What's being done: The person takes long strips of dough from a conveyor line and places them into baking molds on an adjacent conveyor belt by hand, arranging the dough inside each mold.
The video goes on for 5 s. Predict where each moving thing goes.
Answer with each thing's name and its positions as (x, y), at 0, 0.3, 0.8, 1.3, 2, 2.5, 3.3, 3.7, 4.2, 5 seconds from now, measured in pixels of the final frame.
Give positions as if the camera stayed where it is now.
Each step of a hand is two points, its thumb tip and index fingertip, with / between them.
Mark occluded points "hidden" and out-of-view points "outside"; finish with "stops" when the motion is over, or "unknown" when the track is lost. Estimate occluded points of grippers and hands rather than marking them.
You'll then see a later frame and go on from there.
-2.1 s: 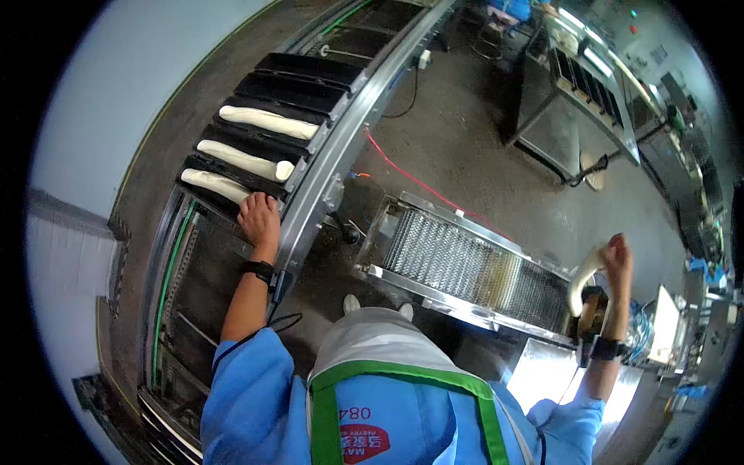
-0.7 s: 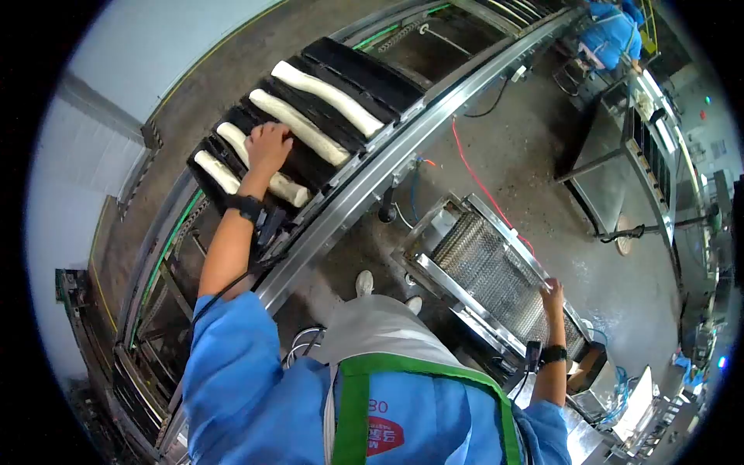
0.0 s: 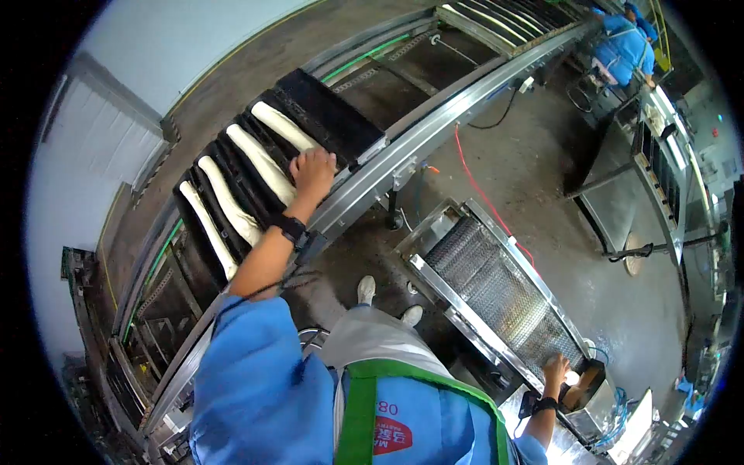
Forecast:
long dough strip: (571, 378) (577, 362) (631, 259) (334, 90) (295, 115) (242, 127) (189, 154) (168, 166) stops
long dough strip: hidden hidden hidden hidden (620, 321) (620, 321) (634, 309) (634, 292) (681, 131) (543, 4)
black five-slot baking mold: (273, 172) (272, 170) (269, 166) (272, 164) (267, 159) (279, 114) (171, 188) (148, 211) stops
left hand: (332, 160)/(321, 152) (338, 154)/(322, 145) (346, 151)/(324, 140) (348, 157)/(325, 146) (367, 132)/(357, 140) (352, 111)/(342, 130) (604, 154)/(590, 150) (566, 111)/(553, 107) (500, 31)/(494, 32) outside/(539, 2)
right hand: (546, 366)/(557, 353) (549, 352)/(555, 341) (661, 281)/(675, 263) (405, 139)/(399, 95) (575, 241)/(578, 234) (598, 286)/(605, 278) (605, 284)/(610, 268) (608, 261)/(616, 244) (709, 108)/(709, 109) (610, 99)/(609, 92)

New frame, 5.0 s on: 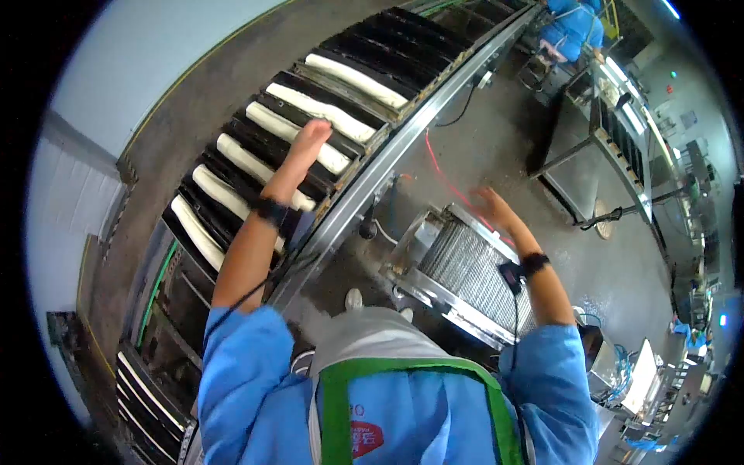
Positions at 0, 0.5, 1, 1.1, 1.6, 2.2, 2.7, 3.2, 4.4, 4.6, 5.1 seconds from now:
long dough strip: hidden (575, 317) (598, 228) (597, 185) (388, 66) stops
long dough strip: hidden hidden hidden hidden hidden (592, 272) (591, 264) (580, 125) (411, 53) stops
long dough strip: hidden hidden hidden hidden hidden hidden hidden hidden (586, 271) (588, 271) (603, 239)
black five-slot baking mold: (389, 60) (389, 60) (389, 60) (401, 62) (409, 61) (418, 60) (418, 61) (411, 59) (416, 61) (425, 59) (417, 62)
left hand: (329, 129)/(329, 127) (378, 111)/(368, 99) (403, 106)/(389, 92) (407, 103)/(393, 89) unknown
right hand: (472, 210)/(473, 190) (545, 313)/(550, 297) (622, 207)/(626, 194) (637, 170)/(639, 158) (464, 94)/(462, 75) (564, 267)/(568, 252) (572, 266)/(575, 256) (616, 124)/(618, 122) (556, 254)/(563, 245) (569, 272)/(574, 262) (608, 231)/(616, 226)

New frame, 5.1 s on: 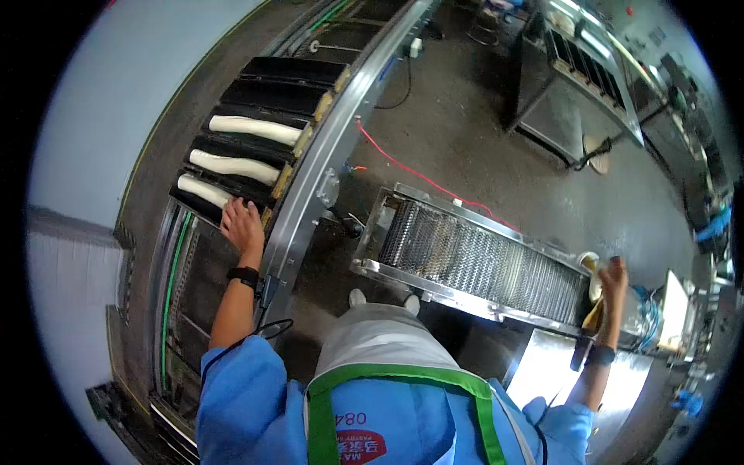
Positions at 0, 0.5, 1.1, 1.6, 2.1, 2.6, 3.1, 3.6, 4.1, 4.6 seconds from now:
long dough strip: (596, 282) (332, 36) (271, 85) stops
long dough strip: hidden hidden hidden (586, 311) (586, 307) (598, 187) (305, 52) (305, 52) (296, 69) (249, 95)
black five-slot baking mold: (258, 137) (217, 136) (232, 132) (279, 129) (272, 121) (236, 118) (232, 85) (286, 62) (286, 62) (234, 99)
left hand: (249, 204)/(240, 199) (239, 210)/(228, 205) (241, 212)/(231, 207) (240, 197)/(231, 194) (240, 199)/(235, 196) (229, 201)/(222, 196) (224, 197)/(215, 187) (280, 130)/(273, 113) (350, 76)/(346, 69) (320, 91)/(311, 91)
right hand: (603, 267)/(614, 253) outside (465, 204)/(464, 198) (540, 297)/(550, 284) (565, 301)/(569, 292) (672, 176)/(667, 161) (373, 50)/(390, 29) (562, 200)/(560, 195) (592, 244)/(592, 241) (592, 225)/(591, 221)

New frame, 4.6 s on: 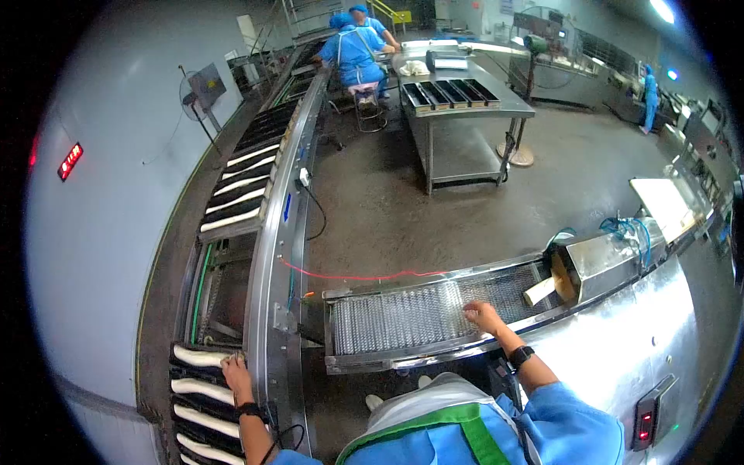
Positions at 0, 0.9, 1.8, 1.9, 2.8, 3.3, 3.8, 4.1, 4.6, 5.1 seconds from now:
long dough strip: (205, 358) (194, 410) (173, 452) (173, 452) (173, 452) (173, 452) hidden hidden hidden hidden
long dough strip: (539, 292) (525, 288) (503, 268) (501, 263) (272, 77) (254, 142) (254, 142) (254, 142) (254, 142) (257, 136)
long dough strip: hidden hidden (559, 266) (559, 266) hidden hidden (485, 187) (464, 170) (342, 51) (273, 117)
black five-slot baking mold: (209, 413) (201, 432) outside outside outside hidden hidden hidden hidden hidden
left hand: (238, 359)/(234, 359) (227, 421)/(220, 418) (223, 312)/(214, 297) (226, 303)/(217, 288) (186, 264)/(183, 257) (215, 208)/(213, 202) (280, 164)/(278, 156) (281, 157)/(279, 149) (273, 138)/(270, 132) (271, 130)/(268, 133)
right hand: (466, 314)/(466, 308) (477, 319)/(473, 302) (460, 291)/(454, 268) (457, 279)/(457, 259) (283, 44)/(288, 44) (367, 151)/(364, 147) (464, 199)/(460, 191) (441, 185)/(434, 175) (351, 34)/(355, 33) (344, 109)/(341, 104)

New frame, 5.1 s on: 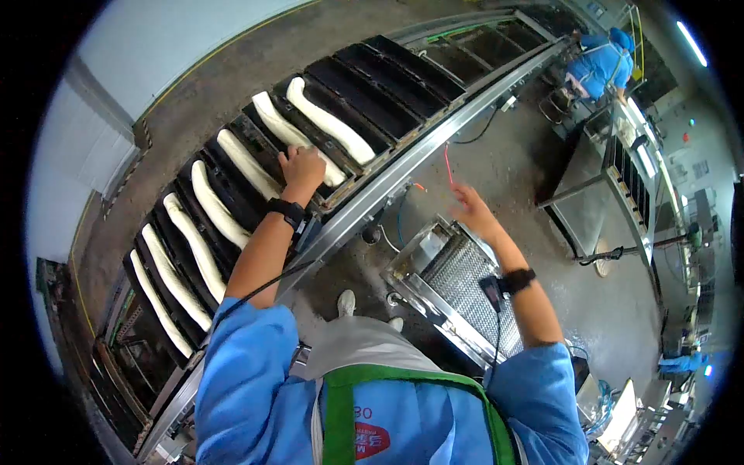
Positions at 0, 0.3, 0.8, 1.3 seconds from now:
long dough strip: hidden hidden (572, 337) (570, 195)
left hand: (317, 159)/(312, 152) (327, 161)/(315, 163) (341, 166)/(320, 161) (349, 161)/(326, 154)
right hand: (450, 214)/(453, 189) (533, 314)/(539, 297) (545, 323)/(550, 314) (626, 201)/(633, 187)

